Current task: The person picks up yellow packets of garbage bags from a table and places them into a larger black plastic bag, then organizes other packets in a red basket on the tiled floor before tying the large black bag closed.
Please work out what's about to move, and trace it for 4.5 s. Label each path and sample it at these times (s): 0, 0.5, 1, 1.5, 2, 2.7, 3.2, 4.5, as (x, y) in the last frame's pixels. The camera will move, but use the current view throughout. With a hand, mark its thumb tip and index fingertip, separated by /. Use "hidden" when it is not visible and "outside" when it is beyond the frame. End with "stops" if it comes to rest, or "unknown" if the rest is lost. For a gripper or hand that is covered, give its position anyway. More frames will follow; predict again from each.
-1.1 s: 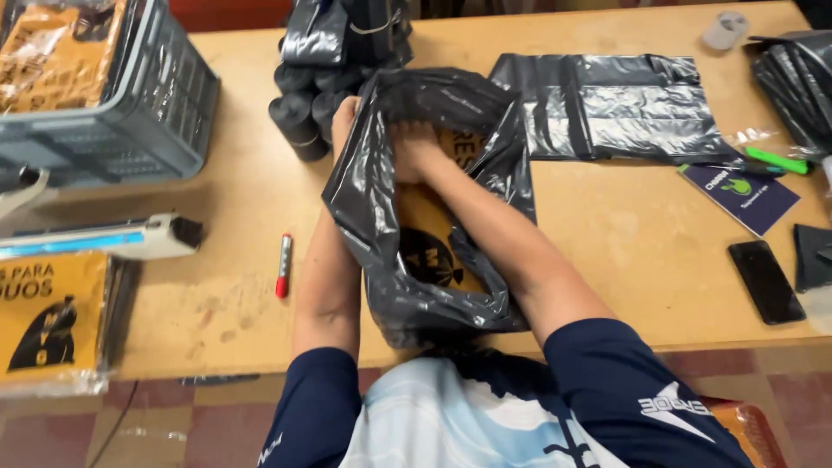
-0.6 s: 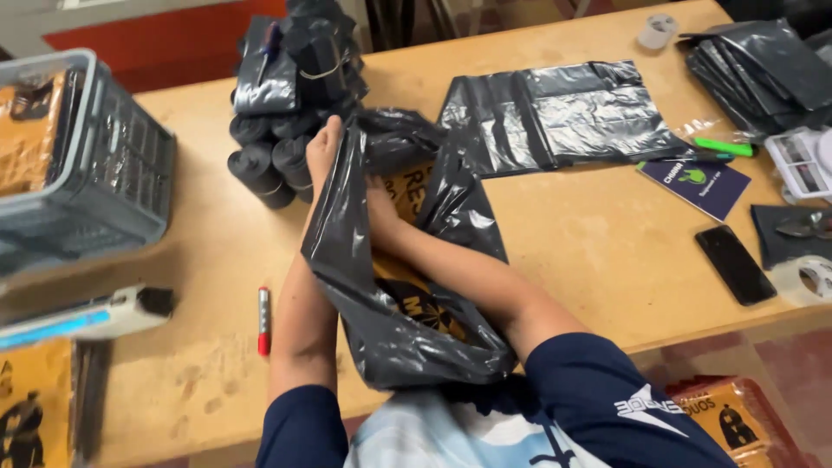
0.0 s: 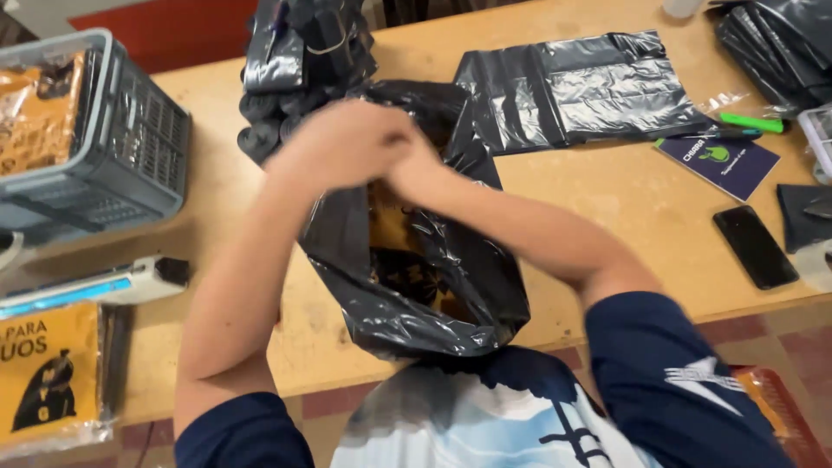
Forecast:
large black plastic bag: (413, 227) (425, 223) (421, 221) (430, 224) (439, 235) (436, 238) (413, 245) (425, 251)
stack of yellow garbage bag packets: (397, 241) (436, 244) (433, 242) (409, 229) (431, 239) (414, 244) (414, 244) hidden
left hand: (392, 144)/(381, 161) (462, 163)/(472, 161) (472, 173)/(470, 157) (396, 338)/(374, 346) (431, 349)/(409, 338) (386, 340)/(358, 327) (265, 260)/(242, 256) (396, 252)/(400, 232)
right hand: (382, 164)/(390, 165) (492, 88)/(480, 92) (408, 111)/(440, 102) (510, 268)/(520, 239) (429, 306)/(409, 255) (450, 289)/(452, 269) (516, 247)/(521, 207) (437, 215)/(437, 214)

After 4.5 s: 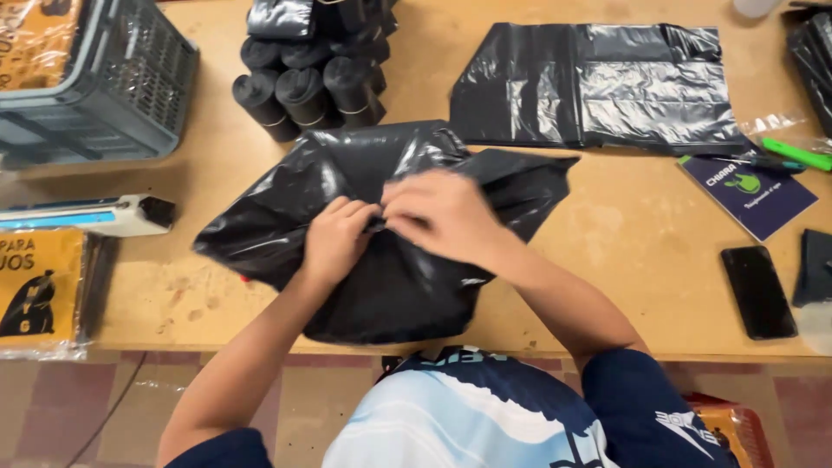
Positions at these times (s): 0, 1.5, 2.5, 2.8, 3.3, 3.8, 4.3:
large black plastic bag: (390, 241) (381, 244) (368, 246) (360, 246) (387, 234) (393, 232) (423, 226)
long metal tool with red and black handle: hidden (467, 28) (411, 329) (563, 344) hidden hidden hidden
left hand: (369, 233)/(375, 214) (346, 220)/(366, 201) (368, 199)/(368, 183) (366, 212)/(365, 194) (371, 206)/(373, 206) (376, 206)/(372, 206) (382, 200)/(375, 212)
right hand: (397, 209)/(398, 208) outside (420, 358)/(414, 337) (688, 399)/(693, 325) (536, 135)/(524, 134) (484, 147)/(482, 136) (612, 127)/(612, 126)

